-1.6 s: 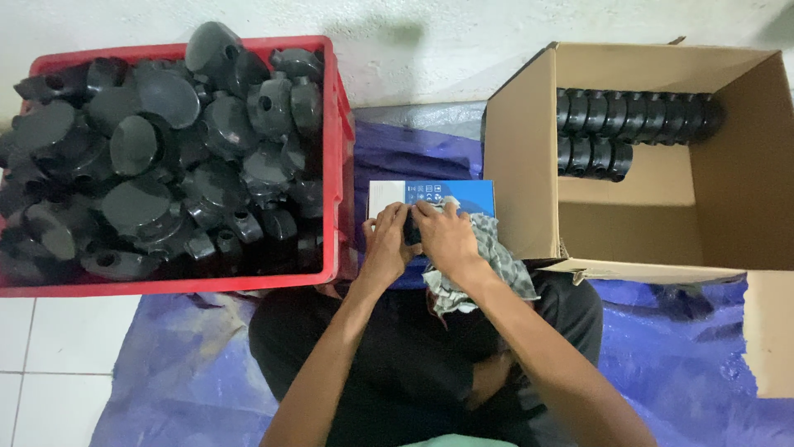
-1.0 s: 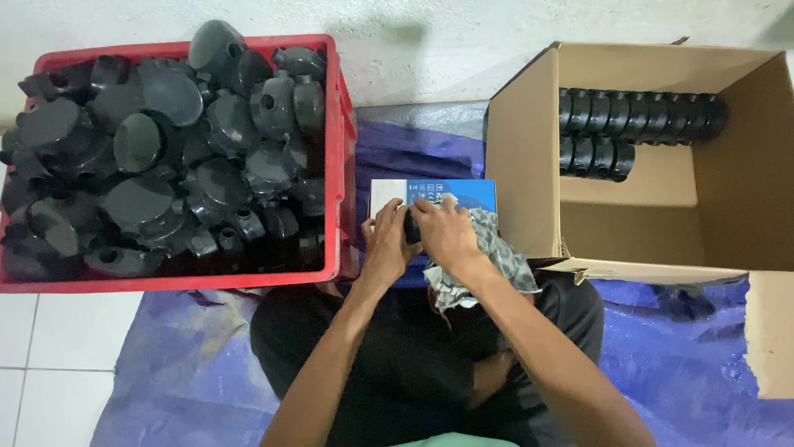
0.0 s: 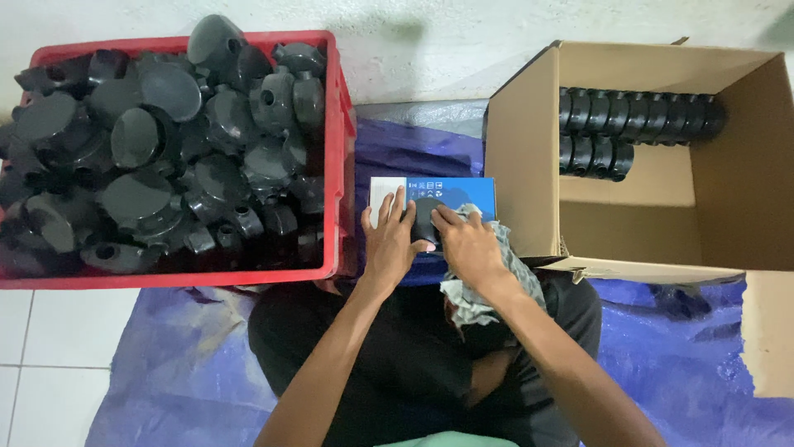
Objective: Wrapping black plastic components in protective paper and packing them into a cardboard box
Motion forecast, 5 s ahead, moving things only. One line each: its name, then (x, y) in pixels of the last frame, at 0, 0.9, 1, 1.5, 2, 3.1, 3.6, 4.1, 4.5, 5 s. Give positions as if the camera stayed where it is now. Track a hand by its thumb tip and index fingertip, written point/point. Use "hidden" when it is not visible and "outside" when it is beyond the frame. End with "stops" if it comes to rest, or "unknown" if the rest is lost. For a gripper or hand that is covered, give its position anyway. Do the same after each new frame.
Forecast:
crumpled grey and white rag: (490, 273) (498, 276) (500, 285) (487, 290) (484, 291) (478, 290) (477, 297) (468, 305) (493, 308) (492, 289)
right hand: (449, 234)/(435, 217) (460, 230)/(446, 215) (461, 245)/(446, 225) (462, 250)/(448, 226) (464, 251)/(450, 226) (463, 236)/(454, 223) (462, 234)/(453, 222) (461, 262)/(456, 233) (483, 247)/(483, 228) (462, 242)/(450, 225)

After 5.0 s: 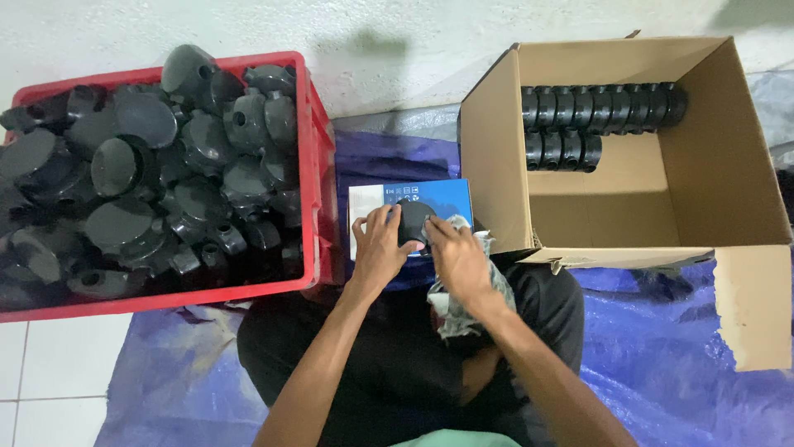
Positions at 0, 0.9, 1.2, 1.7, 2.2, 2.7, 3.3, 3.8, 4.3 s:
crumpled grey and white rag: (469, 286) (462, 273) (465, 291) (466, 262) (463, 300) (462, 268) (458, 265) (457, 275) (459, 283)
left hand: (422, 245)/(398, 208) (416, 245)/(404, 208) (414, 243)/(405, 208) (418, 249)/(409, 214) (405, 253)/(406, 223) (411, 252)/(408, 222) (407, 251)/(412, 224) stops
right hand: (436, 242)/(424, 227) (433, 220)/(419, 210) (437, 241)/(431, 226) (426, 219)/(412, 211) (436, 252)/(430, 234) (428, 225)/(412, 212) (427, 221)/(412, 211) (434, 224)/(419, 212) (432, 232)/(426, 217)

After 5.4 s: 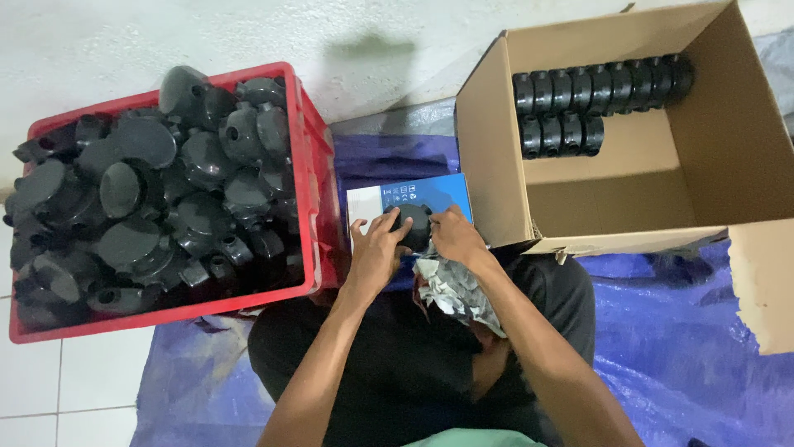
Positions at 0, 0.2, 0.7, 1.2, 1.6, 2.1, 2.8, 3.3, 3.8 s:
crumpled grey and white rag: (454, 286) (455, 284) (452, 260) (459, 280) (460, 284) (436, 320) (427, 321) (431, 326) (449, 289)
left hand: (408, 250)/(411, 222) (408, 252)/(411, 223) (400, 250)/(410, 224) (407, 253)/(410, 224) (409, 249)/(409, 223) (409, 250)/(411, 223) (414, 234)/(425, 209) (407, 250)/(431, 210) (423, 249)/(414, 197)
right hand: (434, 225)/(433, 220) (435, 226)/(431, 217) (432, 217)/(420, 207) (443, 244)/(428, 218) (445, 233)/(432, 219) (428, 266)/(427, 248) (423, 261)/(430, 238) (422, 266)/(424, 245) (433, 230)/(434, 214)

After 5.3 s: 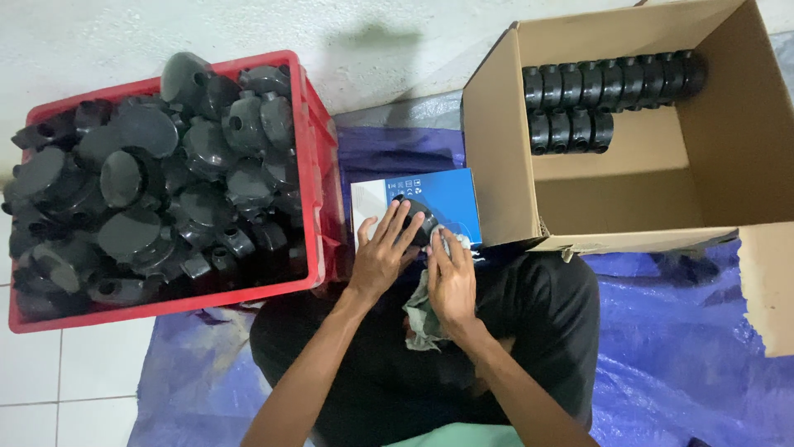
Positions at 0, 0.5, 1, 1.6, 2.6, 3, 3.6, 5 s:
round black plastic component: (414, 222) (405, 222) (387, 226) (393, 221) (401, 224) stops
crumpled grey and white rag: (433, 298) (422, 296) (415, 287) (454, 291) (451, 290) (455, 275) (458, 252) (436, 281)
left hand: (419, 245)/(425, 215) (420, 242)/(400, 206) (400, 238)/(380, 205) (405, 241)/(380, 202) (415, 249)/(392, 204) (416, 254)/(397, 209) (411, 242)/(404, 211) (413, 248)/(405, 216)
right hand: (429, 249)/(432, 231) (420, 246)/(424, 224) (403, 235)/(399, 212) (435, 234)/(428, 213) (415, 244)/(407, 229) (415, 233)/(402, 219) (434, 228)/(439, 211) (428, 254)/(419, 223)

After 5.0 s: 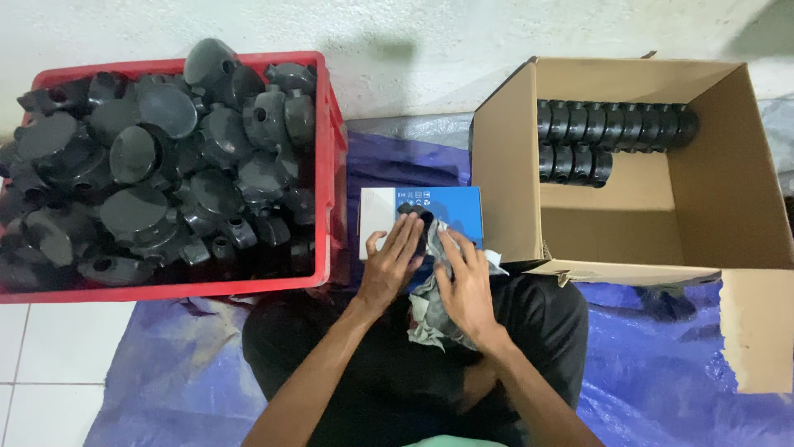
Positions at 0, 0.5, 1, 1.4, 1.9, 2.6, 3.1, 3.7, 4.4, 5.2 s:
crumpled grey and white rag: (447, 289) (454, 302) (461, 294) (475, 292) (492, 273) (482, 279) (480, 280) (468, 266) (463, 275) (475, 268)
left hand: (425, 256)/(421, 223) (424, 254)/(420, 223) (419, 253)/(432, 231) (431, 262)/(436, 235) (432, 263)/(444, 245) (429, 267)/(441, 253) (427, 267)/(445, 254) (418, 266)/(440, 254) (418, 279)/(438, 268) (414, 276)/(427, 264)
right hand: (440, 262)/(436, 232) (447, 276)/(442, 247) (460, 259)/(449, 231) (461, 257)/(448, 231) (468, 246)/(443, 230) (459, 259)/(429, 245) (466, 256)/(435, 237) (444, 248)/(414, 236) (445, 257)/(412, 241) (457, 247)/(425, 234)

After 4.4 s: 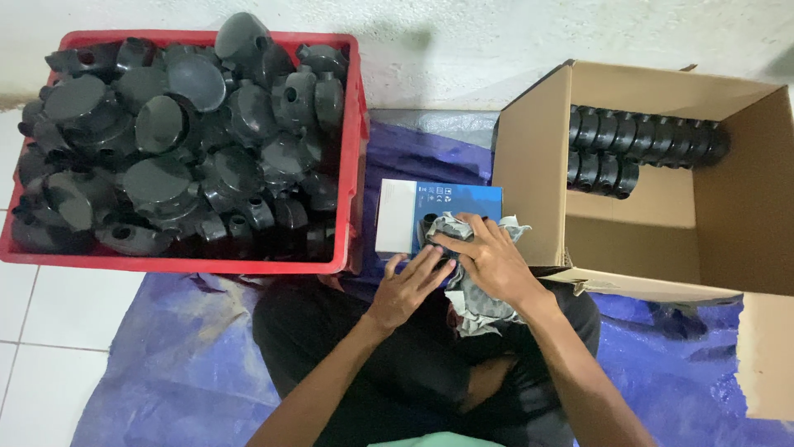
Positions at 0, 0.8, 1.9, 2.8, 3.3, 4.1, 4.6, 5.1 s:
round black plastic component: (431, 235) (433, 234) (433, 236) (443, 236) (430, 238) (451, 234) (441, 220) (443, 228)
crumpled grey and white rag: (481, 277) (494, 271) (475, 288) (473, 288) (464, 286) (472, 292) stops
left hand: (435, 277)/(456, 268) (432, 274)/(446, 262) (406, 245)/(437, 229) (422, 242)/(439, 227) (409, 239)/(418, 228) (437, 235)/(440, 227) (433, 219)/(430, 206) (438, 233)/(420, 204)
right hand: (464, 257)/(432, 238) (477, 248)/(446, 232) (461, 247)/(446, 224) (465, 251)/(452, 224) (448, 261)/(435, 232) (469, 262)/(462, 230) (474, 259)/(473, 228) (461, 260)/(464, 228)

